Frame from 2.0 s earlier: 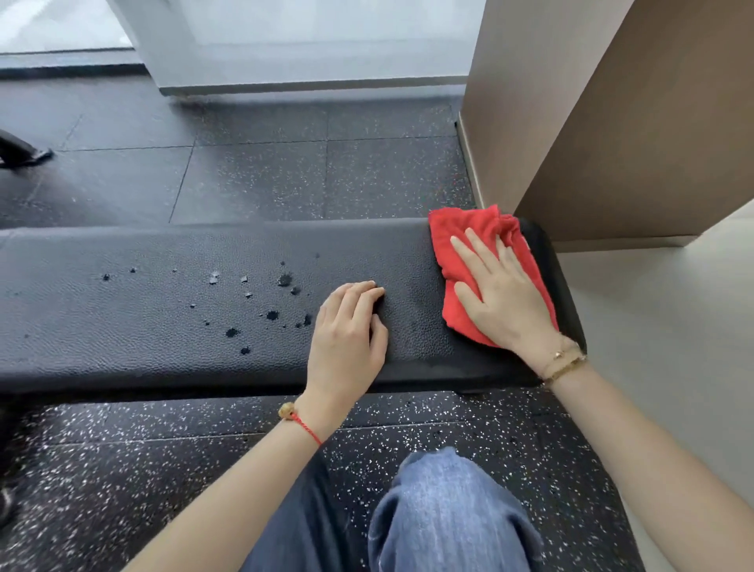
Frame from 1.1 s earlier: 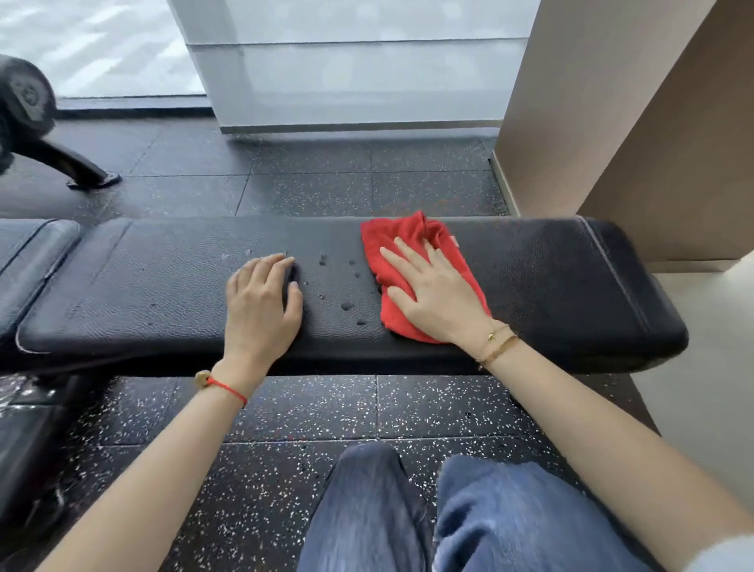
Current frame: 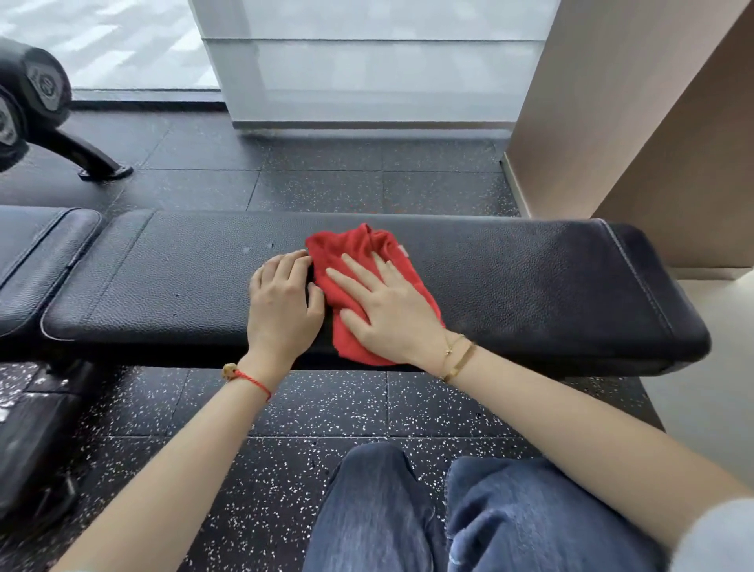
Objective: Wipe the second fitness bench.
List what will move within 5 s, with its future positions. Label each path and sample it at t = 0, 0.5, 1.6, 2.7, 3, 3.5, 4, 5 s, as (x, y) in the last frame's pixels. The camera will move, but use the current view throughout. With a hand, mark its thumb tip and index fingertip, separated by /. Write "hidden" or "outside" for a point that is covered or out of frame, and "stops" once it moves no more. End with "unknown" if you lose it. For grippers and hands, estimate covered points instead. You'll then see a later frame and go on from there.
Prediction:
red cleaning cloth: (370, 292) (387, 292) (448, 301) (412, 274) (489, 259) (418, 306) (482, 316) (478, 248)
right hand: (344, 312)/(333, 269) (359, 311)/(347, 268) (428, 318)/(417, 275) (387, 287)/(375, 247) (465, 262)/(459, 229) (384, 326)/(377, 284) (448, 334)/(444, 290) (449, 248)/(448, 216)

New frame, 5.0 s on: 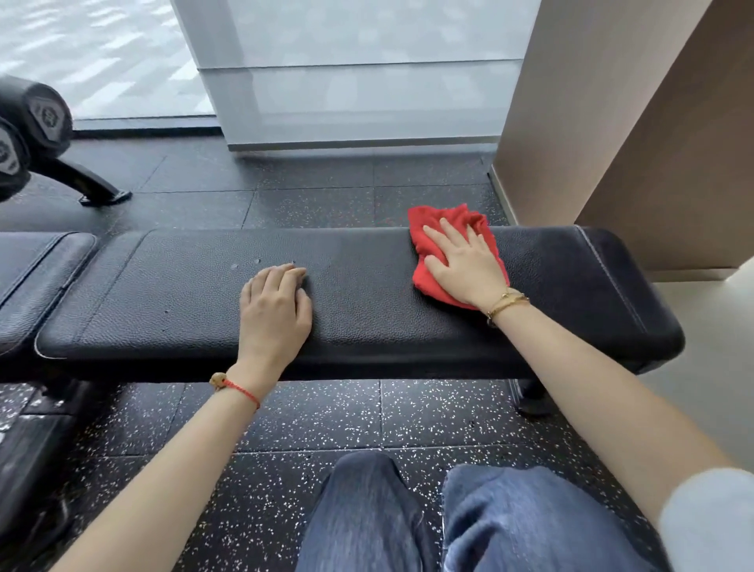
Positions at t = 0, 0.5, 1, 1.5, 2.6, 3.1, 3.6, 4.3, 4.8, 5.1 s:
red cleaning cloth: (455, 256) (554, 315) (505, 293) (492, 269) (586, 254) (600, 264) (567, 321) (624, 321) (631, 311) (599, 259)
left hand: (299, 295)/(298, 275) (433, 299)/(433, 279) (434, 302)/(432, 284) (435, 301)/(435, 283) stops
right hand: (427, 257)/(426, 227) (525, 315)/(525, 278) (478, 300)/(471, 264) (465, 278)/(456, 244) (555, 250)/(550, 223) (571, 262)/(566, 233) (544, 334)/(536, 296) (598, 328)/(594, 292) (597, 312)/(597, 273) (572, 256)/(570, 228)

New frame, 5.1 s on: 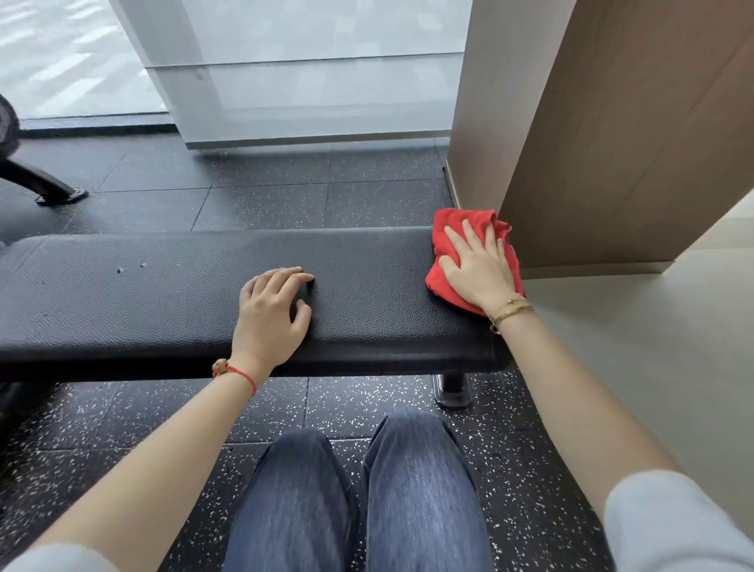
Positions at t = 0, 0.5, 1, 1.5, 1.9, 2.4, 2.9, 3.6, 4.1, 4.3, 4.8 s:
red cleaning cloth: (472, 259) (472, 255) (470, 266) (392, 297) (358, 270) (222, 257) (187, 277) (187, 270) (148, 309) (217, 291) (198, 311)
left hand: (301, 303)/(309, 282) (300, 303)/(308, 282) (301, 302)/(308, 281) (294, 303)/(300, 284) (260, 295)/(269, 279) (50, 301)/(57, 279) (22, 301)/(46, 285) stops
right hand: (444, 256)/(450, 228) (441, 246)/(445, 219) (438, 267)/(437, 234) (357, 309)/(356, 265) (324, 266)/(334, 233) (181, 256)/(195, 224) (156, 278)/(162, 244) (149, 268)/(168, 235) (115, 317)/(122, 277) (184, 288)/(204, 254) (165, 320)/(182, 281)

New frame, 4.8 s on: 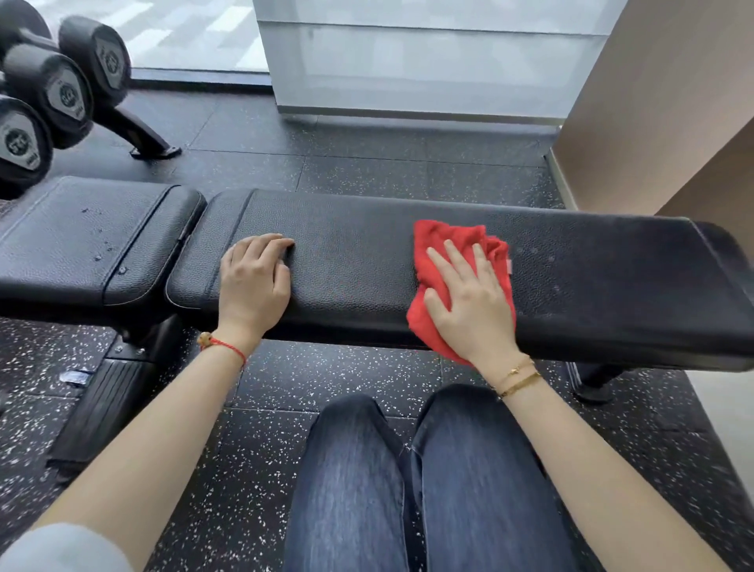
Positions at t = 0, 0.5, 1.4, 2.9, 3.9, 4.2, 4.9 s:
red cleaning cloth: (461, 285) (467, 275) (542, 273) (599, 261) (692, 313) (709, 272) (590, 257)
left hand: (280, 262)/(288, 246) (377, 261)/(380, 244) (398, 269)/(399, 250) (430, 267)/(418, 247) (530, 284)/(512, 262) stops
right hand: (430, 292)/(434, 253) (432, 276)/(437, 235) (511, 268)/(515, 234) (566, 252)/(571, 221) (658, 305)/(666, 269) (671, 258)/(687, 233) (557, 257)/(553, 220)

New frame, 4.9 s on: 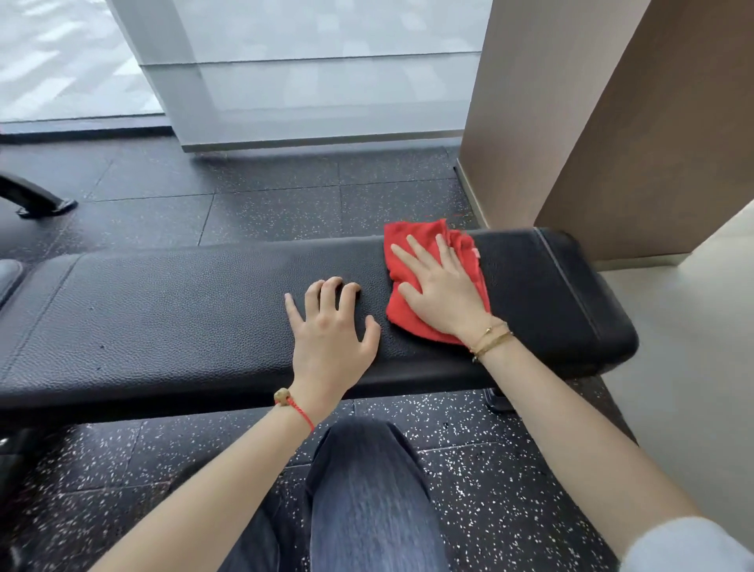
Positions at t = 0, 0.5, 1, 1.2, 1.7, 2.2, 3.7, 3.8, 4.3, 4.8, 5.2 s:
red cleaning cloth: (435, 280) (401, 266) (248, 304) (137, 321) (154, 315) (142, 304) (132, 345) (163, 349) (211, 348) (232, 344) (361, 310)
left hand: (367, 318)/(354, 294) (328, 319)/(327, 297) outside outside (5, 338)/(26, 316) (5, 336)/(26, 313) (5, 339)/(27, 314) (4, 339)/(26, 314) (96, 329)/(108, 303) (111, 338)/(122, 311) (112, 337)/(122, 311)
right hand: (401, 284)/(396, 245) (367, 262)/(362, 228) (206, 310)/(203, 270) (83, 332)/(88, 289) (108, 310)/(127, 271) (104, 304)/(115, 266) (87, 354)/(93, 304) (124, 353)/(130, 305) (176, 351)/(182, 305) (193, 345)/(205, 297) (323, 296)/(346, 264)

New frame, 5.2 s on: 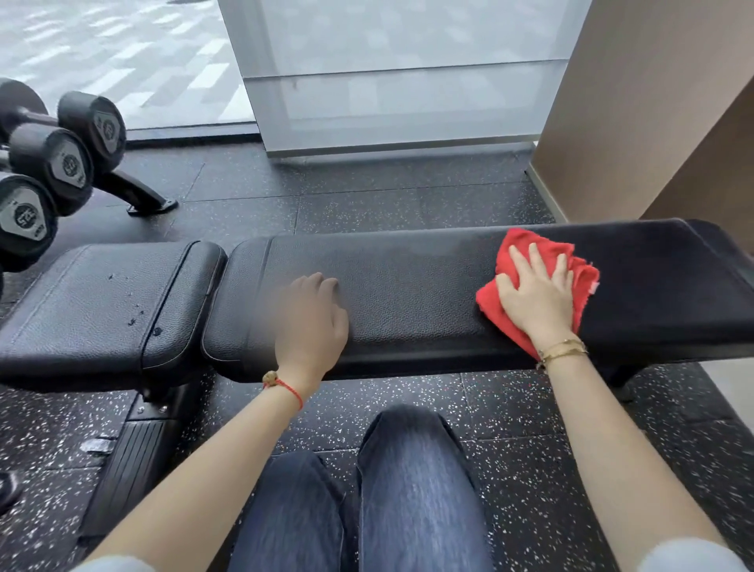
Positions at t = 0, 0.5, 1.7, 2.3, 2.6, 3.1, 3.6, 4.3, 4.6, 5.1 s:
red cleaning cloth: (538, 290) (519, 301) (251, 276) (197, 307) (160, 315) (153, 306) (131, 298) (164, 271) (136, 311) (138, 313)
left hand: (332, 308)/(328, 287) (331, 309)/(327, 285) (121, 333)/(126, 314) (41, 315)/(46, 293) stops
right hand: (504, 277)/(517, 250) (489, 299)/(491, 263) (211, 285)/(213, 251) (177, 299)/(166, 281) (142, 310)/(133, 285) (133, 307)/(126, 272) (105, 303)/(97, 269) (126, 272)/(134, 241) (103, 322)/(98, 285) (101, 325)/(98, 286)

